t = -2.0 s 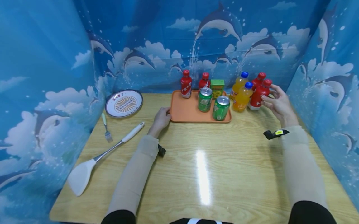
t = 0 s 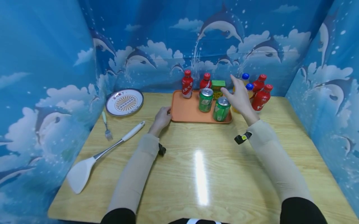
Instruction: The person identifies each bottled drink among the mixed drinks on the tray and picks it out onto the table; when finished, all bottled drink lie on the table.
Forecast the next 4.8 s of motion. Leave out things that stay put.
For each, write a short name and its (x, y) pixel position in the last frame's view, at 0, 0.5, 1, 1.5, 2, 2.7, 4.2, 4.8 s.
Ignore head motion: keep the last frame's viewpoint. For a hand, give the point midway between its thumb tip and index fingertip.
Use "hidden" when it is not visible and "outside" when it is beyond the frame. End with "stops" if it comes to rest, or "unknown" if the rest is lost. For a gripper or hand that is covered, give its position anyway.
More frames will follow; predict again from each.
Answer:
red drink bottle: (205, 84) (205, 84) (205, 84) (205, 84) (203, 85) (203, 77) (201, 78) (205, 84)
right hand: (226, 80) (210, 80) (207, 80) (206, 81) (203, 81) (202, 70) (202, 69) (208, 72)

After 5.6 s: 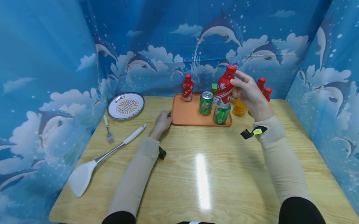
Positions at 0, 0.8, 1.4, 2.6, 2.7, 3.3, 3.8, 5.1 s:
red drink bottle: (225, 86) (247, 94) (249, 105) (246, 114) (246, 114) (244, 111) stops
right hand: (229, 75) (253, 82) (254, 96) (249, 107) (249, 107) (233, 85) (197, 86) (187, 82)

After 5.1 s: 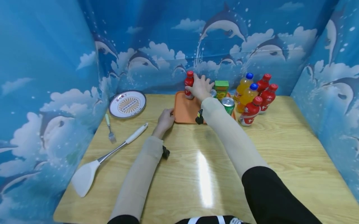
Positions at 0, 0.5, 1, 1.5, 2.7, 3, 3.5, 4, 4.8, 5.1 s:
red drink bottle: (189, 85) (190, 86) (189, 87) (185, 85) (189, 82) (189, 83) (194, 84) (199, 90) (225, 95) (241, 99)
right hand: (189, 79) (191, 81) (189, 83) (184, 80) (189, 75) (190, 75) (196, 77) (203, 82) (231, 86) (245, 91)

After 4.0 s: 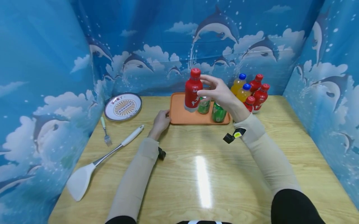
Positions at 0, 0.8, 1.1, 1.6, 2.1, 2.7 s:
red drink bottle: (193, 91) (218, 95) (233, 99) (259, 104) (270, 108) (265, 111)
right hand: (196, 83) (223, 87) (237, 90) (263, 97) (274, 103) (270, 106)

